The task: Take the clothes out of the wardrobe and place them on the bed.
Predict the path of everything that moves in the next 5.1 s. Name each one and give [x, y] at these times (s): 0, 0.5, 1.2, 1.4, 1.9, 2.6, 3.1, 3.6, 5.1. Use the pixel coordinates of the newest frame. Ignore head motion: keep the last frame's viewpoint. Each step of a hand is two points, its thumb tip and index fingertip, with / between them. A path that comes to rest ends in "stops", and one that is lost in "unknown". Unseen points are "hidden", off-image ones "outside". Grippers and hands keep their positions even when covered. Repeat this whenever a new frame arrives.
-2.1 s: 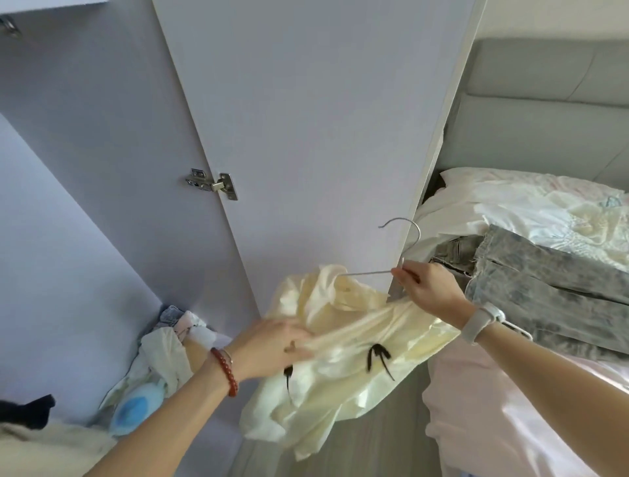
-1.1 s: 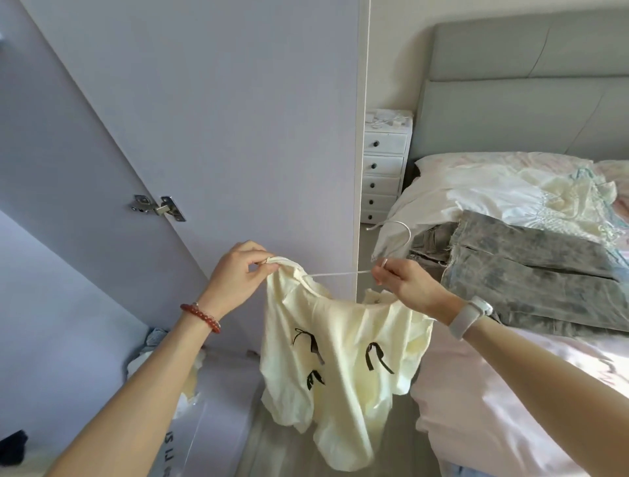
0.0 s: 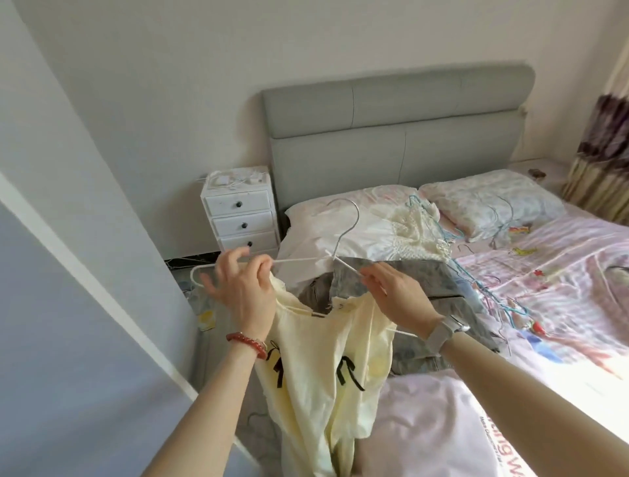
cream dress with black bows on hanger: [319, 384] [281, 287] [347, 246] [347, 249] [352, 234] stops
left hand: [265, 263]/[271, 267] [270, 179]/[248, 160] [386, 208]/[385, 197] [381, 222]/[379, 211] [353, 223]/[350, 210] outside unknown
right hand: [366, 273]/[362, 272] [320, 156]/[315, 160] [443, 197]/[439, 196] [450, 213]/[450, 209] [395, 224]/[395, 216] outside outside unknown

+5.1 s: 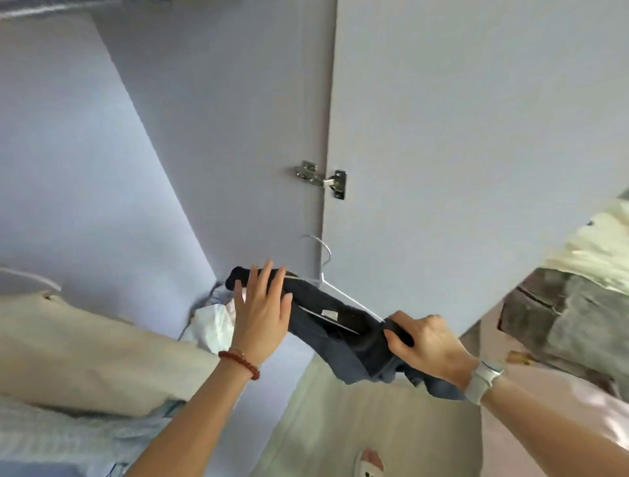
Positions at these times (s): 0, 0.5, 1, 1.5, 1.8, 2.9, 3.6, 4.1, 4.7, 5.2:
black polo shirt on hanger: [339, 339] [571, 440] outside hidden hidden hidden hidden hidden hidden hidden
beige trousers on hanger: [93, 359] [93, 359] [93, 359] [93, 359] [93, 359] [93, 359] [93, 359] [17, 401] [46, 350] [328, 379]
left hand: [284, 298]/[280, 275] [540, 368]/[538, 371] outside unknown
right hand: [387, 328]/[388, 330] outside outside unknown

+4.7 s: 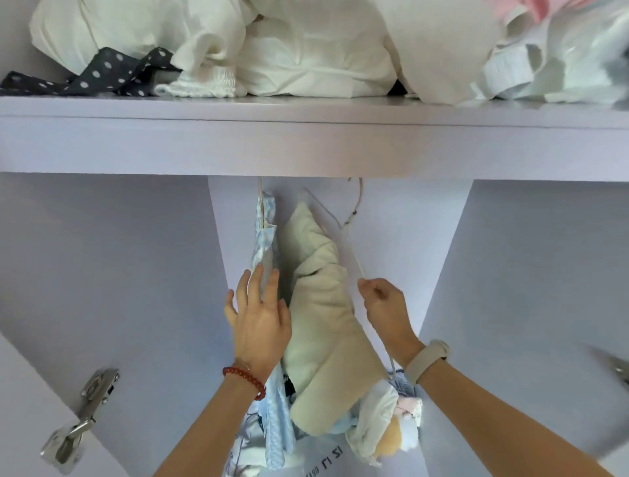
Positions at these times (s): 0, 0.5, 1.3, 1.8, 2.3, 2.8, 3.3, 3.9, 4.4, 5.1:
beige trousers on hanger: [322, 329] outside hidden hidden hidden hidden hidden hidden hidden hidden
blue gingham dress on hanger: [273, 379] [273, 379] [273, 379] [273, 379] [273, 379] [273, 379] [273, 379] [273, 379] [273, 379] [278, 334]
left hand: [277, 305]/[274, 275] [472, 472]/[478, 473] unknown
right hand: [359, 279]/[363, 296] outside unknown

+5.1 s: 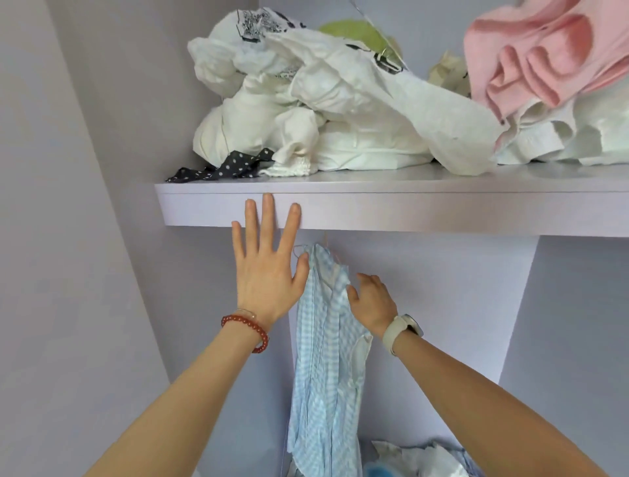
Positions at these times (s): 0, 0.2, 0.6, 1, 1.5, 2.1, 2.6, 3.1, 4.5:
blue gingham dress on hanger: [329, 364] [328, 357] [336, 354] outside hidden hidden hidden hidden hidden
left hand: [301, 249]/[290, 202] [302, 246]/[288, 203] [298, 261]/[289, 217] [371, 405]/[376, 372] outside unknown
right hand: [350, 284]/[358, 276] [345, 284]/[349, 285] [368, 282]/[366, 288] [460, 469]/outside unknown

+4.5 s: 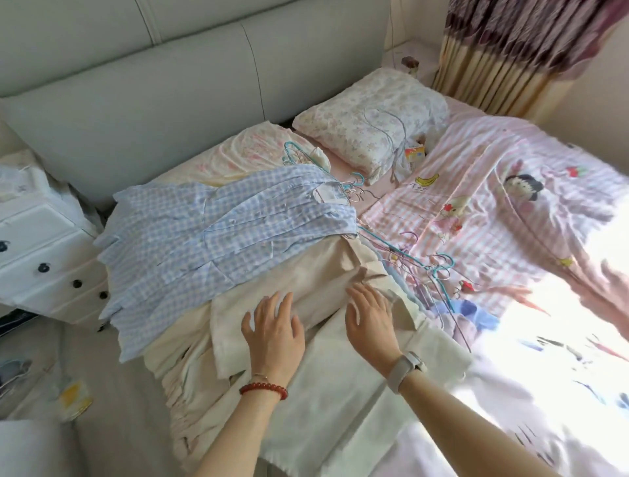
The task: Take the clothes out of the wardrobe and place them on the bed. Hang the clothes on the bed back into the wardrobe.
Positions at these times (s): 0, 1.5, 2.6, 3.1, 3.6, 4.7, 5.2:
left hand: [294, 315]/[290, 292] outside outside outside unknown
right hand: [350, 304]/[347, 285] outside outside outside unknown

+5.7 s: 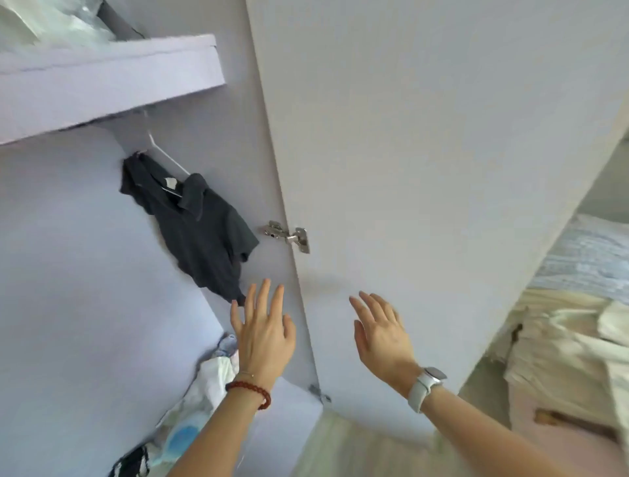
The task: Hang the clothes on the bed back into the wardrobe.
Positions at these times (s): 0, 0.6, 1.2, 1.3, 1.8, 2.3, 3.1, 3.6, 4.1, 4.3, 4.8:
light grey printed T-shirt on hanger: hidden hidden hidden hidden hidden hidden outside [272, 452] [206, 265] [195, 237] [203, 241]
left hand: [282, 320]/[278, 295] outside unknown
right hand: [359, 325]/[354, 301] outside unknown

